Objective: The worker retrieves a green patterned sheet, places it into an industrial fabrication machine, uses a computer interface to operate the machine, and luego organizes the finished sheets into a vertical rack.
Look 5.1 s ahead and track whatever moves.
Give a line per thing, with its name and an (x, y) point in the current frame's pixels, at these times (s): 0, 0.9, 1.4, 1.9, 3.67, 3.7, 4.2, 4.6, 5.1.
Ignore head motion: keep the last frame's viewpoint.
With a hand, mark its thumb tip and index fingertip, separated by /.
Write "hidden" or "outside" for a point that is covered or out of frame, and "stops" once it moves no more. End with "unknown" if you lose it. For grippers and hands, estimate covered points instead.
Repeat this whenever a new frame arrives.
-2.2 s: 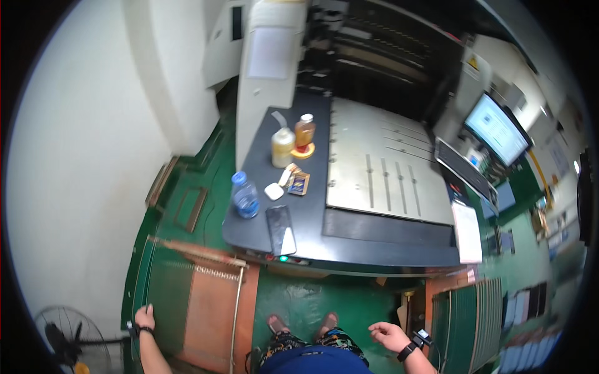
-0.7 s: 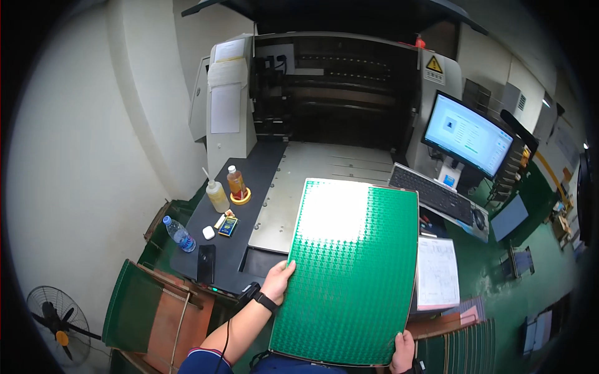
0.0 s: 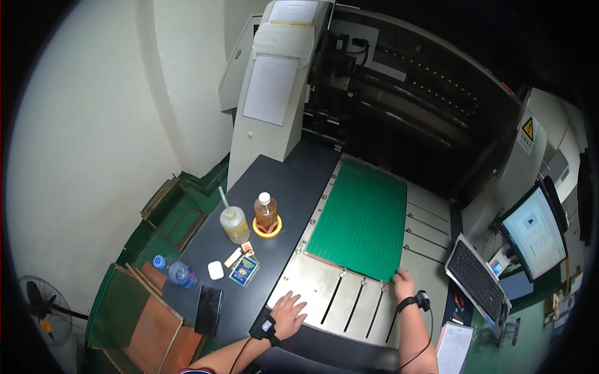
green patterned circuit board sheet: (361, 220) (386, 215) stops
left hand: (305, 316)/(305, 303) (309, 302)/(309, 288) (307, 305)/(303, 288) outside/(328, 360) outside outside outside outside outside
right hand: (396, 275)/(396, 270) (370, 369)/(377, 360) (385, 372)/(396, 365) (494, 323)/(502, 317) outside outside outside outside outside

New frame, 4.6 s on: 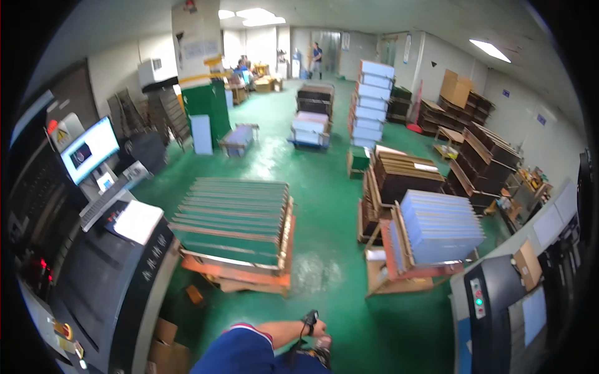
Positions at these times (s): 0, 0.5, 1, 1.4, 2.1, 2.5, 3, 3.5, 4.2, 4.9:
left hand: (324, 335)/(323, 333) (265, 360)/(263, 359) (165, 337)/(165, 335) (128, 322)/(119, 319) (132, 319)/(121, 322) (130, 321)/(117, 314) (141, 323)/(136, 316) (214, 369)/(213, 366) (381, 333)/(377, 330) (442, 324)/(434, 326)
right hand: outside (369, 353)/(367, 350) (245, 314)/(240, 314) (161, 270)/(159, 268) (135, 276)/(133, 276) (138, 272)/(136, 271) (299, 341)/(301, 340) outside outside outside

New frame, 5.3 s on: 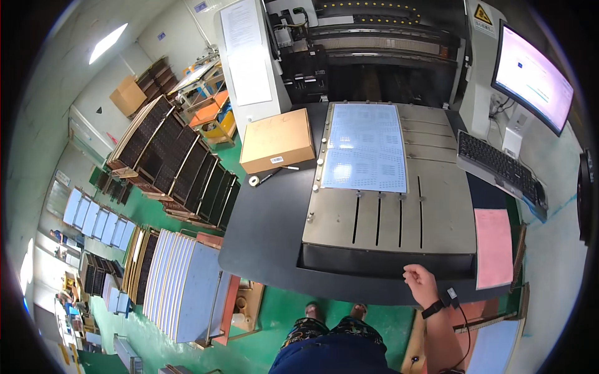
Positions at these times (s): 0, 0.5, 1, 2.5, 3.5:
right hand: (405, 276)/(404, 272) (388, 283)/(387, 279) (398, 276)/(396, 270) (377, 295)/(372, 292) (411, 223)/(410, 220)

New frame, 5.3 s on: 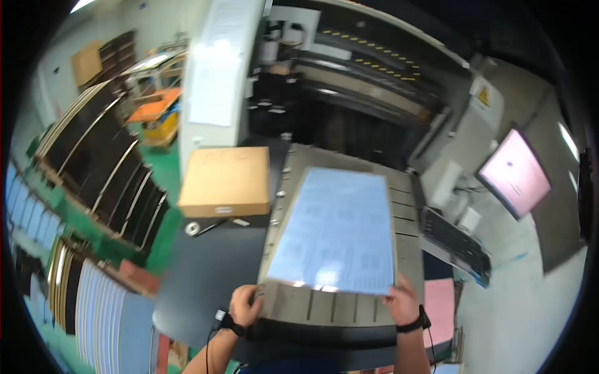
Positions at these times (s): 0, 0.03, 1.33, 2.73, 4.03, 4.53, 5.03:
light blue circuit board sheet: (337, 229) (340, 237) (319, 204) (334, 241) hidden hidden hidden
left hand: (260, 299)/(256, 288) (263, 294)/(257, 282) (242, 326)/(236, 316) (187, 328)/(182, 321) outside outside unknown
right hand: (390, 287)/(391, 270) (396, 297)/(396, 279) (351, 259)/(361, 248) outside/(366, 366) outside outside unknown

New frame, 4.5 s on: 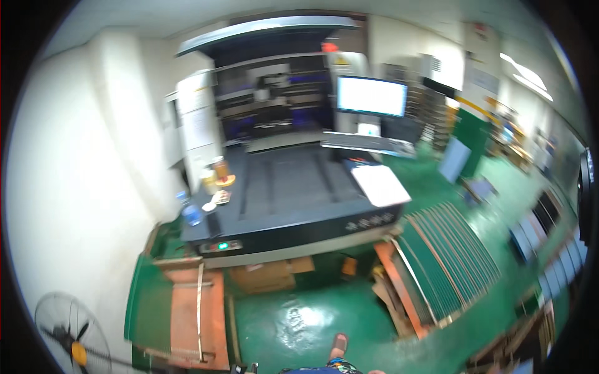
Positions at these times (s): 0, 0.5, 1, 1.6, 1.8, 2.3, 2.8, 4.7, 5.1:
left hand: outside (313, 297)/(312, 296) (270, 222)/(267, 223) (276, 220)/(272, 224) (276, 220)/(273, 224) (272, 219)/(267, 224) (272, 219)/(270, 225) (235, 311)/(233, 312) (152, 311)/(148, 308)
right hand: outside/(365, 373) (371, 256)/(369, 253) (347, 213)/(345, 207) (350, 209)/(349, 206) (351, 210)/(349, 206) (347, 214)/(346, 209) (345, 212)/(345, 208) (355, 304)/(354, 305) (335, 286)/(336, 289)

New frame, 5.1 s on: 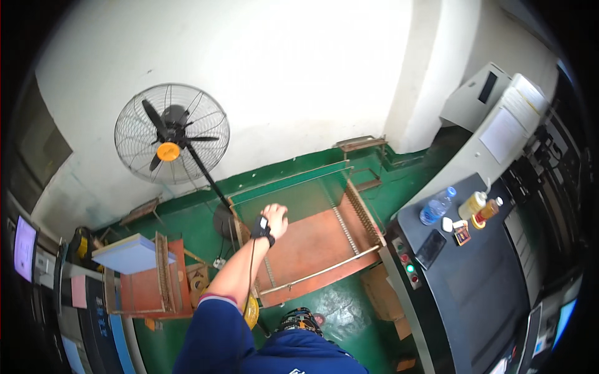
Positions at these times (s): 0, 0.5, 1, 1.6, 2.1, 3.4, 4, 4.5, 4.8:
green patterned circuit board sheet: (517, 247) (517, 247) (517, 247) (517, 247) (517, 247) (498, 232) (493, 240) (497, 234) (500, 246)
green patterned circuit board sheet: (292, 198) (293, 198) (435, 140) (483, 333) (518, 306) (510, 288) (512, 256) (514, 255) (517, 262)
left hand: (285, 220)/(287, 214) (277, 183)/(271, 178) (404, 131)/(406, 136) (488, 304)/(484, 310) (477, 282)/(471, 287) (476, 261)/(476, 271) (465, 268)/(463, 274) (466, 262)/(466, 267) (469, 262)/(465, 264)
right hand: outside outside (393, 373)/(397, 368) outside (493, 351)/(489, 347) (503, 337)/(495, 338) (498, 299)/(502, 295) (495, 303)/(500, 297) (470, 349)/(470, 344)

